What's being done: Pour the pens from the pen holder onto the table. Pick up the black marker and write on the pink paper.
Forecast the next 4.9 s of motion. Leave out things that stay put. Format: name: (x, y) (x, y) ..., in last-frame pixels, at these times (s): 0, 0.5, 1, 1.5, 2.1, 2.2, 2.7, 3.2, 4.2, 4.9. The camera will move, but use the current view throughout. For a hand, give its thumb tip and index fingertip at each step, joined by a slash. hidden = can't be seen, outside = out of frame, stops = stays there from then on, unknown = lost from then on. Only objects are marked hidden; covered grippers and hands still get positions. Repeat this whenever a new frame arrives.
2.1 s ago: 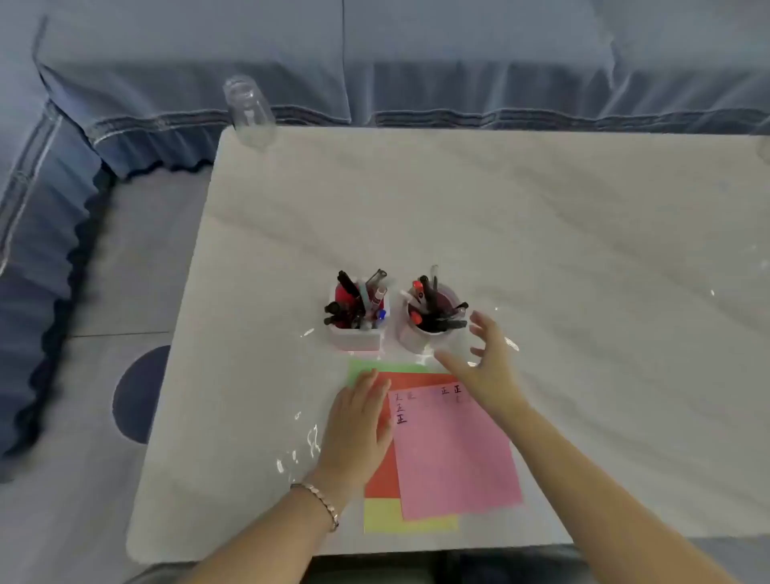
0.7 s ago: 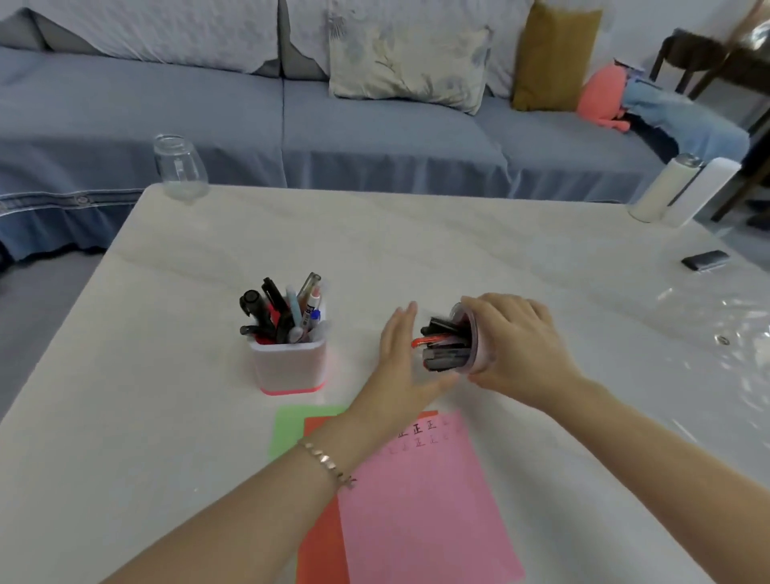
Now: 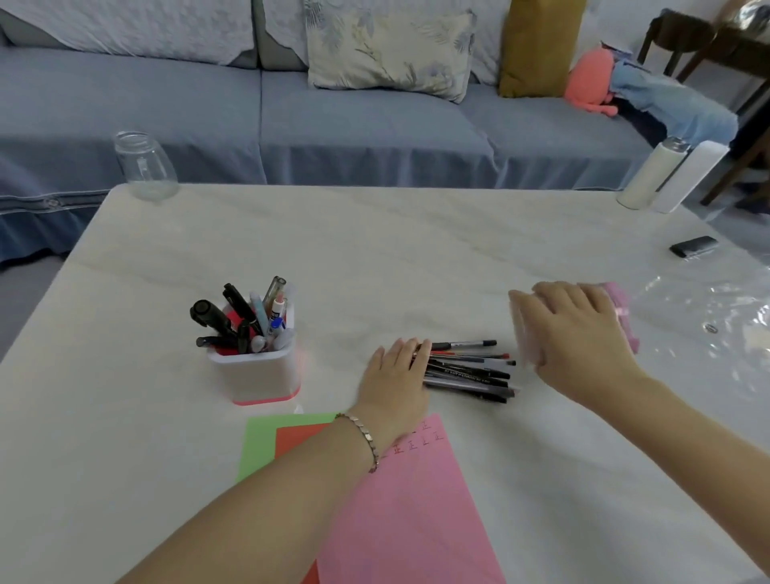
round pink pen holder: (575, 323) (378, 325) (339, 338) stops
square white and red pen holder: (257, 361) (257, 361) (261, 363) (318, 435) (500, 352) (498, 353) (551, 345) (459, 337) (224, 356) (219, 361)
bunch of mostly black pens: (467, 370) (464, 390) (464, 390) (464, 390) (464, 390) (464, 390) hidden hidden hidden hidden
bunch of assorted pens and markers: (244, 319) (244, 319) (248, 319) (264, 363) (443, 365) (442, 364) (460, 364) (431, 379) stops
black marker: hidden hidden hidden hidden hidden hidden (468, 379) (468, 379) (434, 384) (392, 413)
left hand: (422, 376)/(426, 329) (276, 412)/(275, 409) (279, 366)/(246, 312) (312, 450)/(296, 383) (448, 387)/(447, 335) (444, 384)/(445, 339) (435, 374)/(443, 336) (419, 401)/(388, 336) (266, 364)/(165, 318) (331, 493)/(353, 454)
right hand: (548, 368)/(519, 300) (355, 343)/(404, 276) (327, 367)/(373, 289) (285, 468)/(314, 345) (488, 405)/(468, 328) (504, 399)/(469, 329) (529, 393)/(514, 302) (432, 389)/(469, 280) (419, 391)/(433, 415) (329, 427)/(351, 465)

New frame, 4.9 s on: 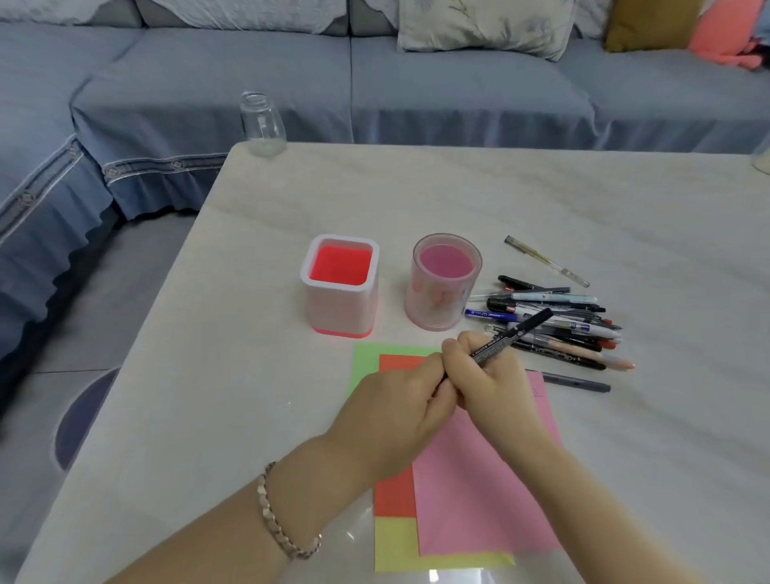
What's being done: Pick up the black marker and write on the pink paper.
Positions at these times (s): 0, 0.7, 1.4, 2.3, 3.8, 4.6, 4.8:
black marker: (502, 341) (560, 396) (493, 380) (485, 391) (483, 389) (499, 379) (501, 380)
black marker cap: hidden (290, 376) (311, 382) stops
left hand: (460, 386)/(464, 371) (360, 387)/(357, 359) (427, 443)/(409, 388) (427, 443)/(412, 386) (428, 442)/(412, 385) (425, 442)/(414, 384) (382, 397)/(387, 367)
right hand: (444, 345)/(471, 372) (515, 364)/(489, 369) (448, 363)/(455, 396) (445, 378)/(452, 404) (445, 387)/(453, 408) (452, 356)/(462, 384) (452, 361)/(455, 376)

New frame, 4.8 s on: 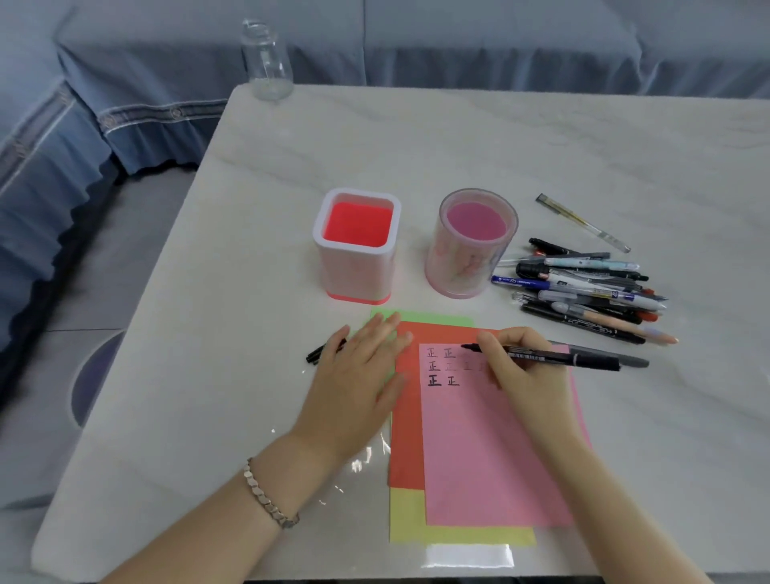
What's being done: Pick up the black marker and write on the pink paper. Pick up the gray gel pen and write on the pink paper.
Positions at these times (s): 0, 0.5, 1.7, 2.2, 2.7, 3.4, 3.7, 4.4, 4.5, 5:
black marker: (541, 356) (568, 347) (441, 328) (354, 310) stops
black marker cap: (322, 353) (394, 349) hidden hidden hidden hidden hidden hidden hidden hidden
gray gel pen: (584, 352) (584, 352) (566, 346) (529, 328) (488, 326) (566, 347) (557, 354) (604, 371) (600, 373) (555, 366)
left hand: (402, 368)/(406, 336) (411, 351)/(413, 345) (407, 336)/(405, 335) (442, 333)/(438, 292) (461, 346)/(479, 375) (511, 380)/(500, 387) (515, 385)/(491, 407) (368, 357)/(363, 354) (401, 355)/(397, 343) (462, 426)/(471, 401)
right hand: (479, 332)/(482, 348) (553, 306)/(524, 340) (589, 359)/(567, 334) (558, 338)/(545, 324) (510, 338)/(568, 258) (506, 314)/(494, 369) (504, 326)/(493, 376) (560, 335)/(533, 354) (543, 334)/(527, 355) (491, 340)/(508, 373)

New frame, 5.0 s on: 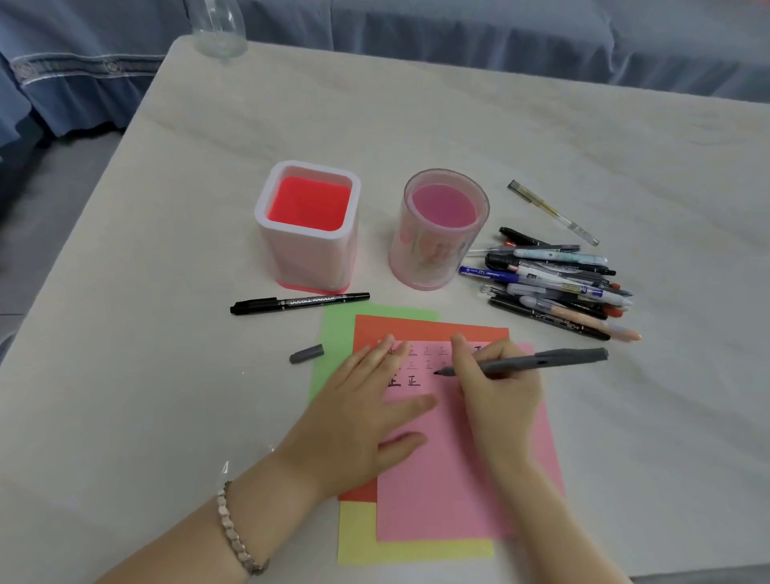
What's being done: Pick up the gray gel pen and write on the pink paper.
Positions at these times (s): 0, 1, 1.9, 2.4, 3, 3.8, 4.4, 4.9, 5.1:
gray gel pen: (521, 364) (503, 370) (511, 371) (509, 371) (533, 366) (543, 369) (612, 383) (608, 382) (511, 363)
gray pen cap: (307, 354) (307, 354) (307, 354) (307, 354) (307, 354) (345, 340) (435, 362) (462, 386) hidden
left hand: (423, 430)/(433, 401) (425, 426)/(430, 400) (423, 427)/(430, 399) (425, 427)/(429, 398) (424, 429)/(429, 400) (349, 346)/(353, 347) (429, 359)/(451, 359) (480, 388)/(505, 393) (452, 376)/(455, 372)
right hand: (456, 336)/(473, 373) (450, 350)/(459, 381) (456, 358)/(467, 385) (451, 356)/(462, 384) (476, 337)/(480, 370) (500, 320)/(471, 360) (560, 329)/(516, 355) (534, 329)/(523, 379) (456, 363)/(459, 392)

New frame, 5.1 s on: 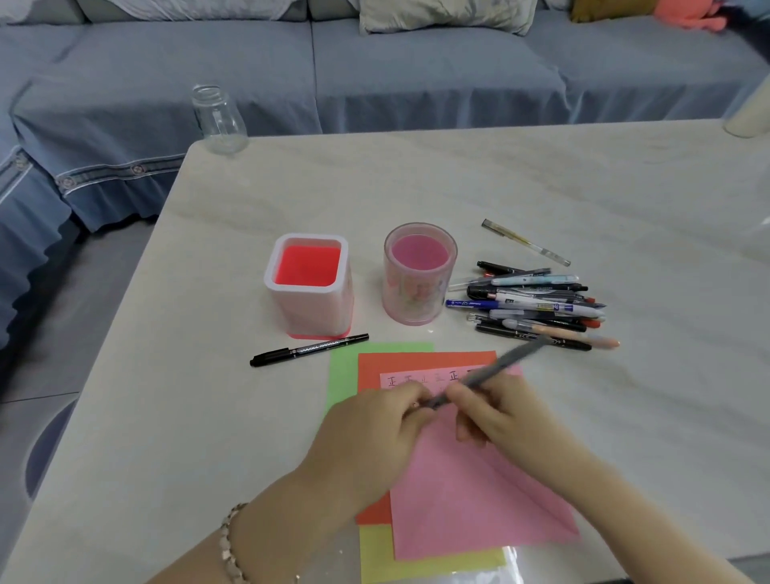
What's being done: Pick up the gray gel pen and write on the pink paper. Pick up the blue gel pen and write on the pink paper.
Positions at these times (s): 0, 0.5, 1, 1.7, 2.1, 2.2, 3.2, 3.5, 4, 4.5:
gray gel pen: (481, 376) (340, 367) stops
blue gel pen: (494, 306) (500, 309) (455, 373) (515, 384) (557, 395) (564, 395) (513, 390) stops
left hand: (438, 395)/(443, 392) (298, 391)/(299, 392) (435, 369)/(430, 325) (416, 401)/(429, 390) (333, 414)/(346, 371) (381, 403)/(386, 375) (436, 455)/(448, 425) stops
right hand: (443, 384)/(448, 409) (542, 312)/(527, 297) (475, 378)/(454, 378) (462, 356)/(492, 385) (512, 368)/(494, 371) (515, 364)/(491, 369) (462, 373)/(472, 403) (458, 371)/(469, 403) (459, 373)/(470, 403) (459, 380)/(470, 408)

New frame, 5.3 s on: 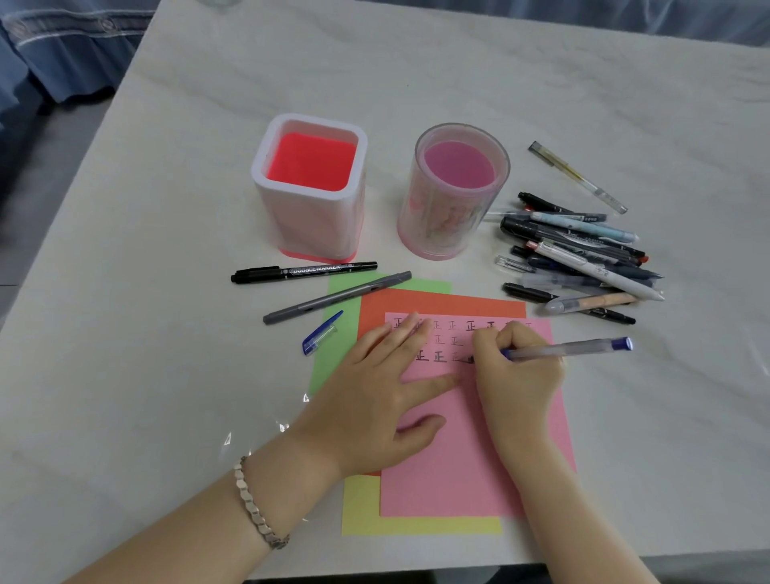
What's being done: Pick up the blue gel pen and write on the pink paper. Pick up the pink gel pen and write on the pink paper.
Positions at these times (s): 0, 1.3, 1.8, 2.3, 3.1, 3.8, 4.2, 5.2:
blue gel pen: (545, 352) (631, 362) (602, 388) (454, 317) (329, 280) stops
blue and clear pen cap: (321, 332) (441, 352) (465, 388) (391, 338) (272, 288) stops
pink gel pen: (594, 302) (594, 302) (594, 302) (585, 302) (492, 337) (511, 347) (564, 344) (585, 339)
left hand: (441, 410)/(457, 377) (409, 344)/(438, 351) (475, 373)/(497, 399) (409, 327)/(430, 329) (479, 364)/(461, 305) (491, 361)/(504, 362) (484, 362)/(476, 352) (436, 409)/(442, 370)
right hand: (482, 335)/(493, 365) (589, 295)/(536, 338) (565, 333)/(525, 380) (587, 327)/(567, 290) (446, 341)/(434, 335) (456, 313)/(486, 363) (519, 306)/(542, 352) (564, 308)/(540, 303)

